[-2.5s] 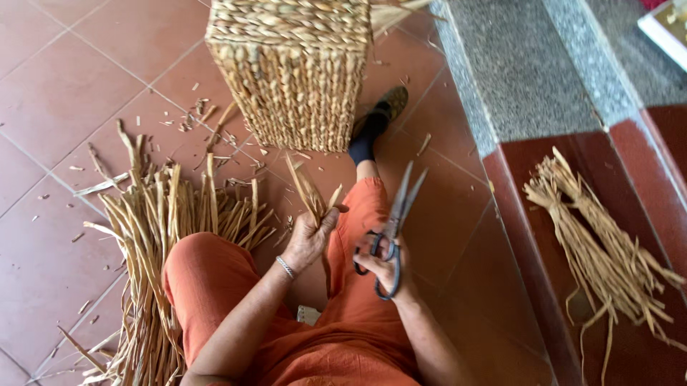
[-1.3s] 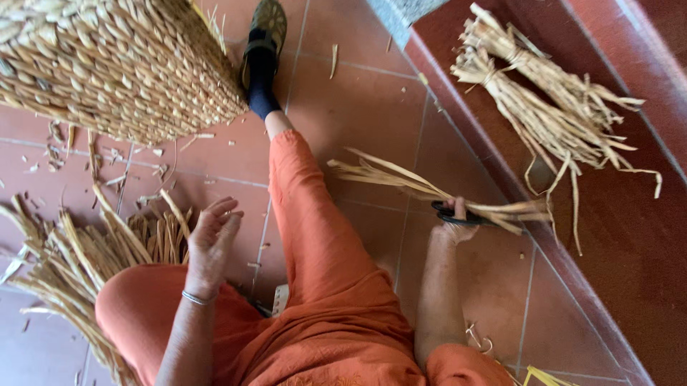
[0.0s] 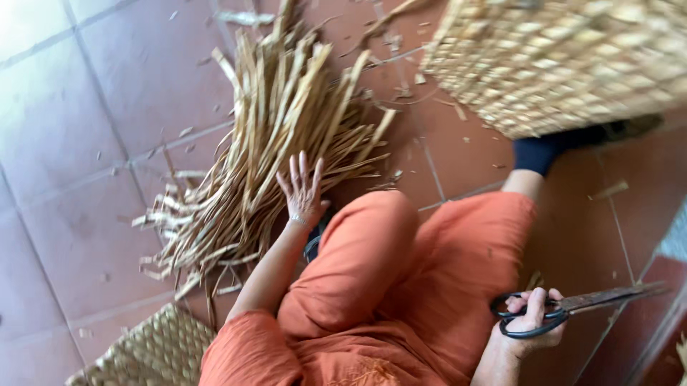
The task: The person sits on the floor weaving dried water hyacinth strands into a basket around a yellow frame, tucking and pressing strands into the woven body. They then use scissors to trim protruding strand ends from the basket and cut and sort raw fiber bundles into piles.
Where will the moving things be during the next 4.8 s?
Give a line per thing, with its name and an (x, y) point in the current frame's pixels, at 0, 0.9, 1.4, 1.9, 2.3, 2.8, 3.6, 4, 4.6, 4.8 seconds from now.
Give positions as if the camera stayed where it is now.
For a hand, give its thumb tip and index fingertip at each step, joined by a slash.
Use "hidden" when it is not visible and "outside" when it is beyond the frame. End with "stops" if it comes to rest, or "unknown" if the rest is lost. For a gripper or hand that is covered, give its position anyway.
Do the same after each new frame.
black-handled scissors: (564, 306) (553, 280) (547, 281) (485, 247) (458, 241) (421, 262) (447, 298) (461, 306) (430, 273) (422, 271)
large pile of dried hyacinth strands: (263, 161) (262, 166) (257, 170) (212, 192) (197, 200) stops
handful of long pale hyacinth strands: hidden hidden hidden hidden hidden (276, 243) (313, 293) (258, 197) (278, 216) (287, 224)
left hand: (327, 201)/(317, 156) (273, 191)/(263, 165) (263, 181)/(265, 155) (241, 216)/(209, 176) (294, 158)/(292, 151) (352, 199)/(357, 199) (410, 257)/(410, 256) (277, 164)/(274, 167) (255, 153)/(245, 148) (247, 148)/(241, 145)
right hand: (540, 291)/(554, 293) (528, 268)/(543, 270) (522, 270)/(539, 270) (467, 253)/(475, 251) (464, 249)/(448, 243) (430, 278)/(420, 245) (444, 312)/(432, 284) (466, 323)/(439, 290) (435, 293)/(416, 263) (422, 292)/(407, 262)

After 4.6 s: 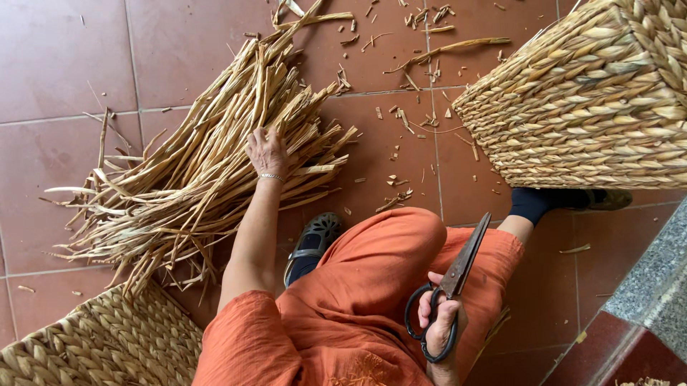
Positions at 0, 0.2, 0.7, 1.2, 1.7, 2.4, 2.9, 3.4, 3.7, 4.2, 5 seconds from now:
black-handled scissors: (448, 287) (441, 284) (422, 275) (444, 290) (453, 283) (438, 269) (427, 269) (440, 279) (430, 278) (453, 274) (431, 261)
handful of long pale hyacinth strands: (306, 205) (315, 214) (340, 239) (367, 257) (349, 234) (317, 205) (297, 187) (348, 247) (355, 253) (302, 209) (280, 174)
left hand: (286, 138)/(278, 130) (277, 131)/(272, 127) (373, 223)/(379, 216) (402, 260)/(400, 256) (387, 222)/(385, 211) (276, 144)/(279, 132) (320, 163)/(319, 163) (386, 245)/(377, 240) (404, 251)/(406, 245) (331, 188)/(327, 181) (302, 145)/(307, 143)
right hand: (455, 306)/(431, 277) (444, 302)/(423, 273) (424, 293)/(413, 261) (435, 302)/(436, 269) (452, 294)/(433, 274) (446, 284)/(421, 263) (436, 285)/(412, 256) (441, 299)/(427, 258) (426, 295)/(417, 270) (465, 292)/(432, 263) (441, 275)/(415, 252)

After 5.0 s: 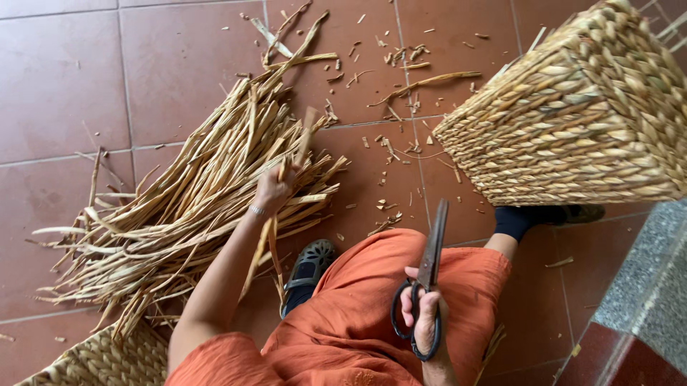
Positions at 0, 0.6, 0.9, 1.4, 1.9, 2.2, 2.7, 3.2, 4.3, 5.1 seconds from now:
black-handled scissors: (425, 282) (425, 288) (427, 292) (421, 295) (434, 293) (450, 289) (429, 279) (401, 281) (433, 293) (558, 340)
handful of long pale hyacinth strands: (274, 204) (337, 264) (342, 268) (348, 267) (333, 255) (187, 226) (259, 215) (299, 223) (345, 264) (393, 281)
left hand: (294, 175)/(299, 173) (352, 260)/(357, 259) (357, 266)/(363, 265) (382, 252)/(395, 243) (370, 233)/(373, 231) (234, 182)/(225, 183) (290, 180)/(290, 178) (338, 196)/(335, 195) (404, 261)/(402, 249) (435, 360)/(447, 343)
right hand: (435, 295)/(409, 273) (429, 302)/(415, 268) (431, 305)/(418, 273) (415, 304)/(416, 278) (433, 301)/(416, 285) (461, 307)/(430, 279) (438, 295)/(412, 273) (404, 298)/(388, 271) (421, 309)/(414, 285) (515, 320)/(533, 313)

